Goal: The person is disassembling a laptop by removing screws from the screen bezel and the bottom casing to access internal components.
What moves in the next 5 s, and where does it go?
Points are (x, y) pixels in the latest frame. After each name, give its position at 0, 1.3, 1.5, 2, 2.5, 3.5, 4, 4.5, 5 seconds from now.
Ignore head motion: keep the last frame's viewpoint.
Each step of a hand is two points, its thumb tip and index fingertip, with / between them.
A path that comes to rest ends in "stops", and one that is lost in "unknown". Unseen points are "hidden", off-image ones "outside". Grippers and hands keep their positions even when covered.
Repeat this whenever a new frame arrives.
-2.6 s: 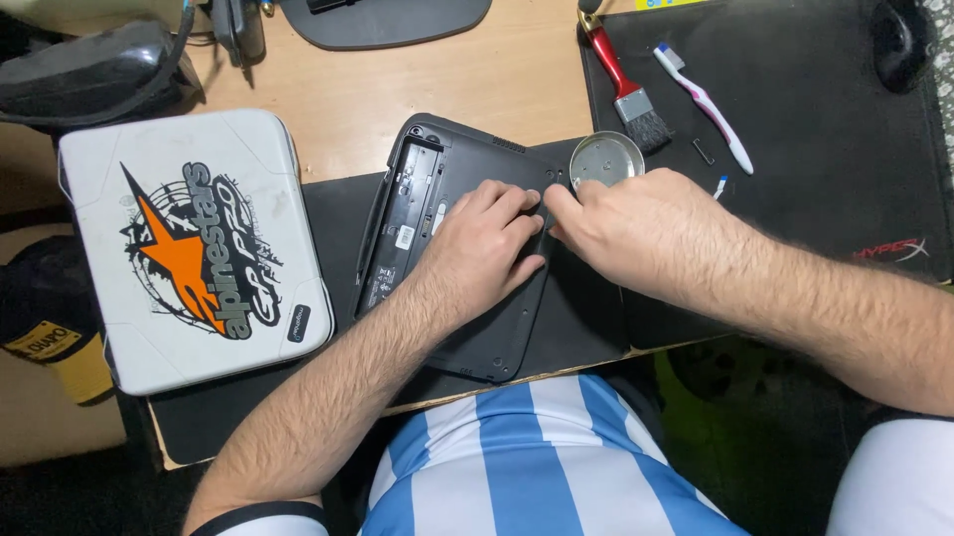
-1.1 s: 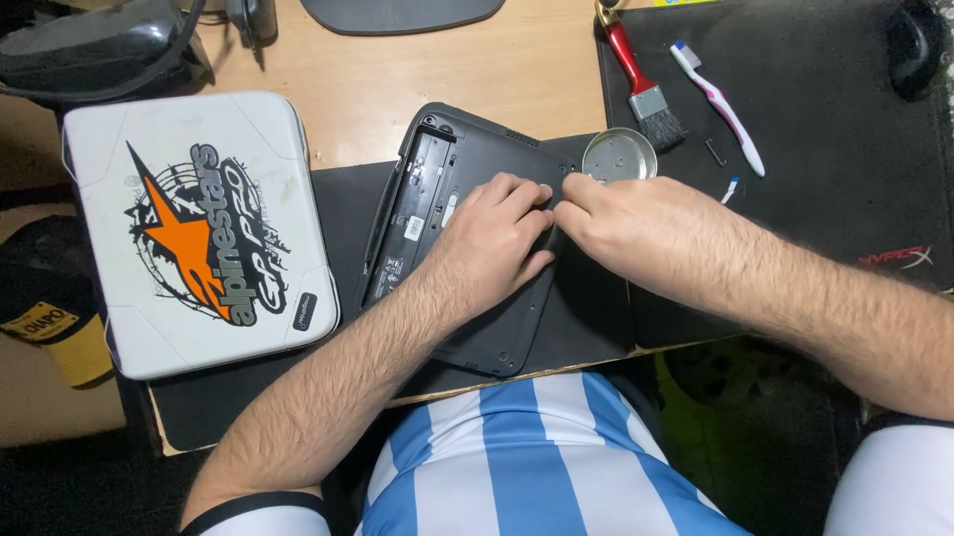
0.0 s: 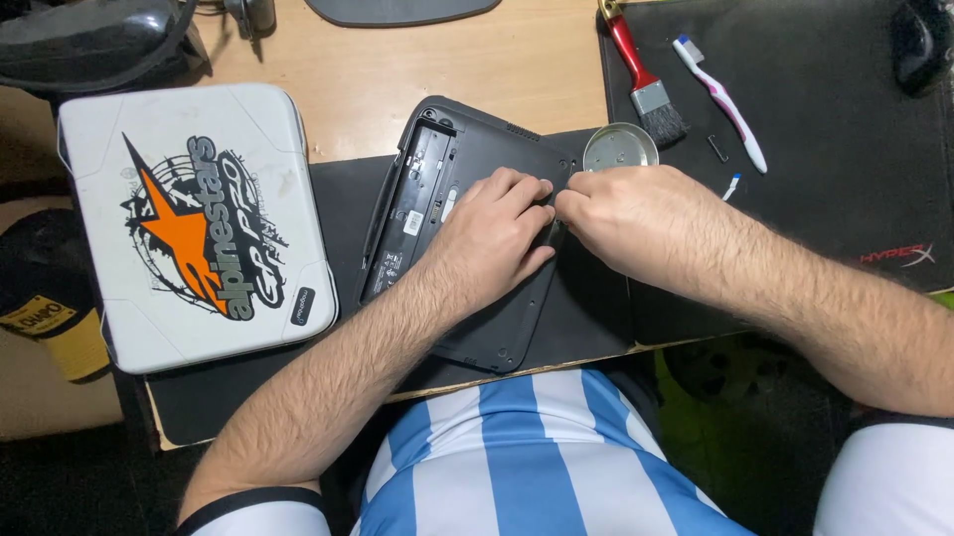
black laptop: (470, 237) (472, 216) (472, 218) (494, 262) (491, 270) stops
orange and red screwdriver: hidden (706, 224) (695, 231) (761, 212) (728, 193) (612, 133) (600, 159) (599, 169) (597, 156)
left hand: (545, 247)/(545, 214) (536, 287)/(556, 198) (527, 303)/(563, 218) (574, 358)/(574, 303) (557, 278)/(541, 282) (529, 214)/(521, 179) (525, 210)/(529, 196) (531, 214)/(529, 207) (531, 228)/(510, 204)
right hand: (584, 223)/(582, 212) (667, 210)/(696, 230) (666, 217)/(688, 232) (769, 207)/(733, 207) (708, 180)/(716, 185) (593, 131)/(601, 119) (584, 158)/(589, 148) (581, 166)/(588, 153) (574, 153)/(591, 138)

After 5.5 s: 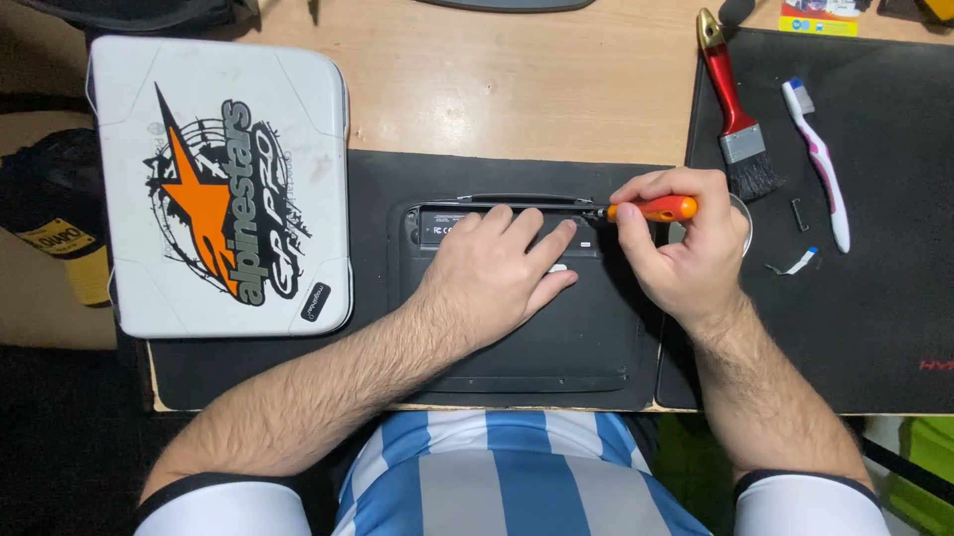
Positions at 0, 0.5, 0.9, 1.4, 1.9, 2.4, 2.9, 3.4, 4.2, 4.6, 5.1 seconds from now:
orange and red screwdriver: (644, 210) (641, 211) (645, 216) (644, 230) (644, 234) (639, 224) (633, 222) (617, 216) hidden hidden hidden
left hand: (572, 274)/(565, 228) (572, 275)/(565, 225) (566, 262)/(562, 218) (556, 247)/(555, 240) (556, 250)/(552, 247) (571, 274)/(564, 231) (573, 279)/(567, 228) (595, 289)/(577, 213) (585, 289)/(572, 218) stops
right hand: (623, 198)/(649, 191) (619, 199)/(644, 193) (625, 204)/(650, 196) (624, 222)/(651, 211) (622, 226)/(650, 214) (611, 212)/(637, 210) (607, 210)/(631, 206) (624, 223)/(624, 207) (624, 220)/(627, 224) (625, 224)/(622, 224) (595, 209)/(626, 221)

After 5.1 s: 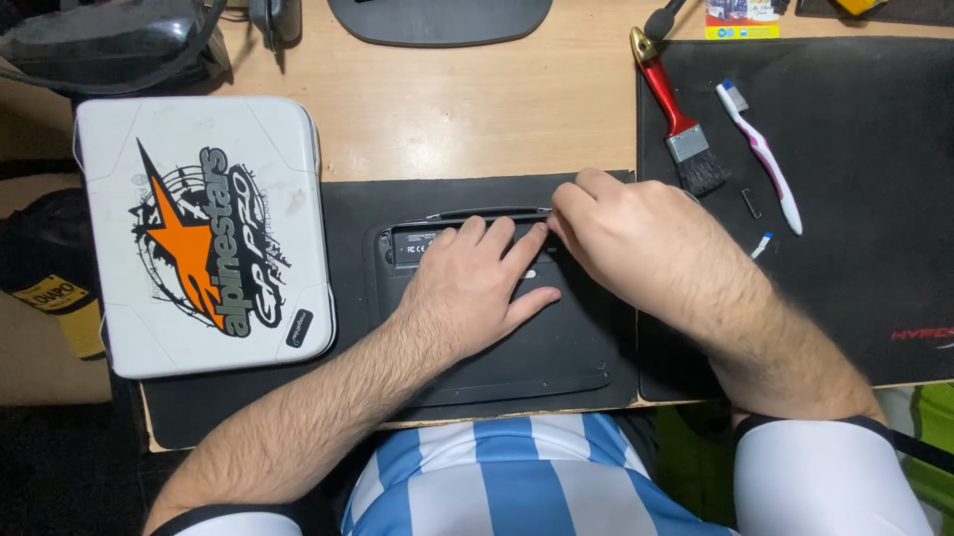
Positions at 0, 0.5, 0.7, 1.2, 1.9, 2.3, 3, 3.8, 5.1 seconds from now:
orange and red screwdriver: hidden hidden hidden hidden (739, 180) (733, 183) (728, 208) (733, 212) (674, 191)
left hand: (557, 292)/(538, 225) (555, 291)/(536, 226) (555, 291)/(538, 227) (553, 288)/(537, 226) (579, 277)/(558, 214) (578, 280)/(557, 218) (572, 278)/(551, 221) (547, 265)/(530, 216) (513, 260)/(502, 244)
right hand: (557, 214)/(587, 223) (573, 214)/(583, 220) (595, 222)/(588, 234) (574, 222)/(574, 215) (708, 185)/(707, 183) (701, 190)/(700, 189) (699, 219)/(698, 222) (700, 219)/(704, 220) (645, 194)/(659, 162)

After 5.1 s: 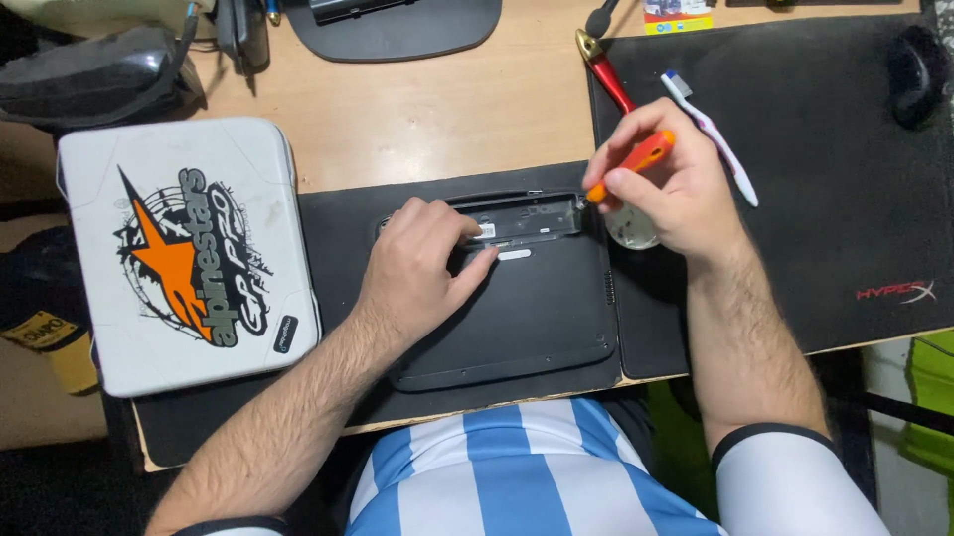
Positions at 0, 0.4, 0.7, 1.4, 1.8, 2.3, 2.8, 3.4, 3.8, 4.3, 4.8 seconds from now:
orange and red screwdriver: (628, 168) (555, 181) (550, 186) (552, 189) (479, 206) (482, 217) (476, 229) (478, 243) (479, 239) stops
left hand: (487, 250)/(475, 236) (487, 232)/(478, 214) (480, 227)/(478, 220) (473, 227)/(452, 197) (441, 249)/(417, 231) (463, 274)/(432, 230) (470, 282)/(435, 226) (470, 282)/(431, 225) (470, 282)/(431, 225) (470, 282)/(431, 225) (470, 282)/(424, 230)
right hand: (600, 173)/(611, 143) (537, 179)/(556, 154) (534, 188)/(551, 163) (535, 190)/(549, 168) (455, 206)/(468, 195) (460, 217)/(469, 211) (454, 228)/(459, 224) (455, 241)/(457, 241) (459, 241)/(458, 238) (455, 239)/(455, 237) (462, 234)/(464, 230)

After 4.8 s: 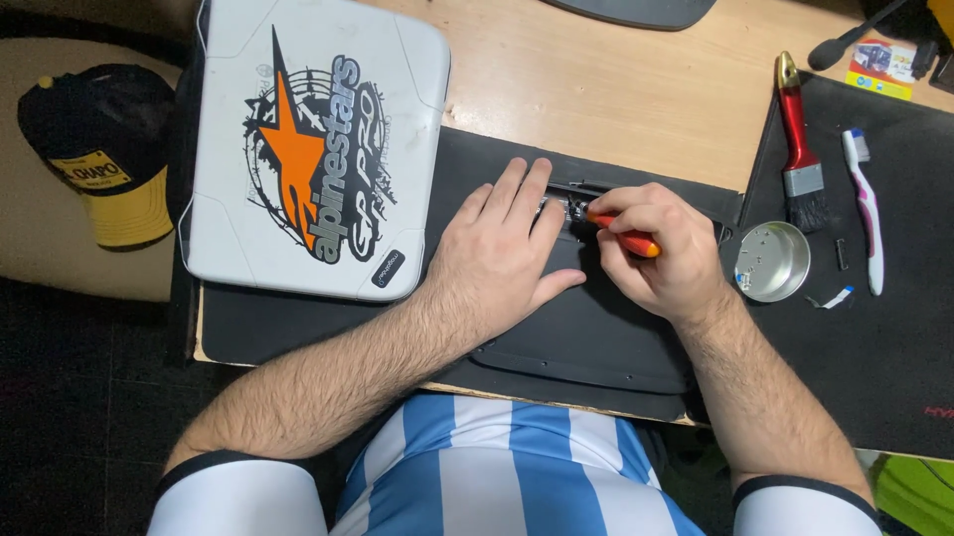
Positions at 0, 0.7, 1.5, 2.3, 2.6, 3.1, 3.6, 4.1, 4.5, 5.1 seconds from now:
orange and red screwdriver: (623, 234) (635, 219) (631, 217) (601, 199) (598, 198) (597, 196) (596, 193) hidden hidden hidden
right hand: (599, 227)/(612, 225) (611, 214)/(629, 211) (607, 212)/(624, 208) (606, 210)/(609, 192) (599, 213)/(612, 196) (603, 199)/(614, 192) (611, 192)/(625, 181) (597, 208)/(601, 200) (589, 194)/(598, 181) (596, 202)/(594, 184)

